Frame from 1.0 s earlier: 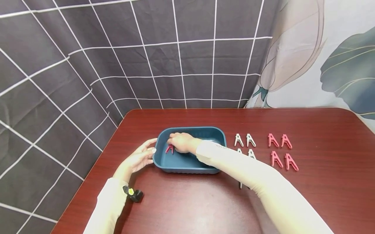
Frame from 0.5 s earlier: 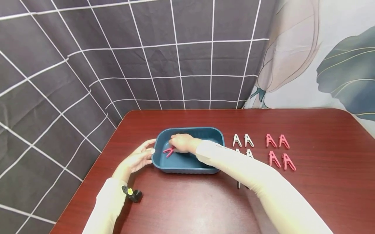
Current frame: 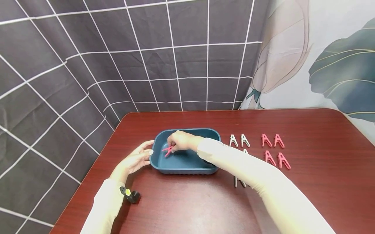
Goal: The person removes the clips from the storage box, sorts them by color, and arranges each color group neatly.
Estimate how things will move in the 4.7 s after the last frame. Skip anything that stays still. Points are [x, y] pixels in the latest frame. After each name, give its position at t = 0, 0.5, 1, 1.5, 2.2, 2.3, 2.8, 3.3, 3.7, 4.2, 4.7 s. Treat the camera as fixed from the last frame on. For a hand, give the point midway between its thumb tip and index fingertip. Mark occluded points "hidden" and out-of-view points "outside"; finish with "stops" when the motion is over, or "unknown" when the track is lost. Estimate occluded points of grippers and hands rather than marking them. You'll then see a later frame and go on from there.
pink plastic clothespin: [169, 150] [166, 143] [169, 138] [180, 136] [207, 133] [212, 133] [239, 142] [263, 150] [279, 160] [293, 174] [294, 178]
right hand: [173, 151] [170, 144] [172, 138] [182, 135] [211, 131] [216, 131] [243, 138] [266, 145] [281, 156] [293, 168] [295, 173]

